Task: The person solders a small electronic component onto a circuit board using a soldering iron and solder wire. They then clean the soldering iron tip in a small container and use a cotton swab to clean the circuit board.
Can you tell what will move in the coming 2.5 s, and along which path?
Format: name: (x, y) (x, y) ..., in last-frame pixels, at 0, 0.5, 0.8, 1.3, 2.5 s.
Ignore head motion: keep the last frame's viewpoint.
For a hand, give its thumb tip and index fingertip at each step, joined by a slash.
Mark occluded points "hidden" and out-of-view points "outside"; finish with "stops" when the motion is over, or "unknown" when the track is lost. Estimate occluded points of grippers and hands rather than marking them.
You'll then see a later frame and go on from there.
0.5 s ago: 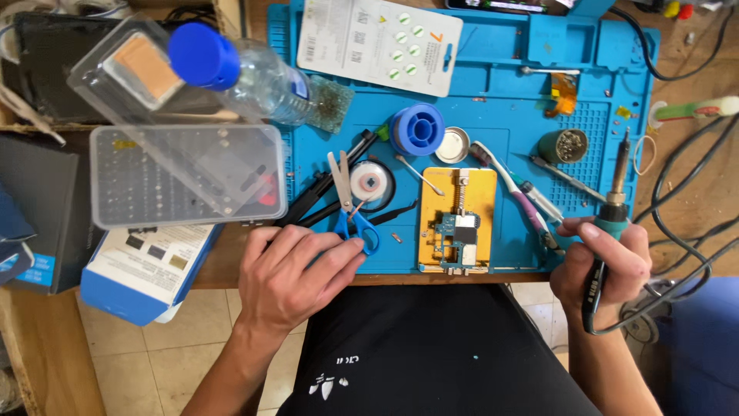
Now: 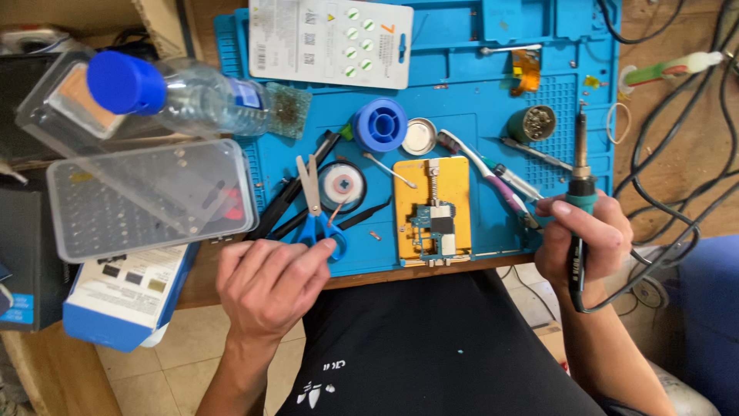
soldering iron with green and black handle: (581, 202) (595, 211) (600, 210) stops
left hand: (317, 239)/(330, 243) (303, 238)/(332, 240) (349, 250)/(343, 239) (354, 249)/(345, 234) (348, 241)/(343, 232)
right hand: (558, 227)/(563, 212) (569, 228)/(578, 223) (575, 229)/(583, 221) (577, 228)/(585, 220) (579, 234)/(584, 219)

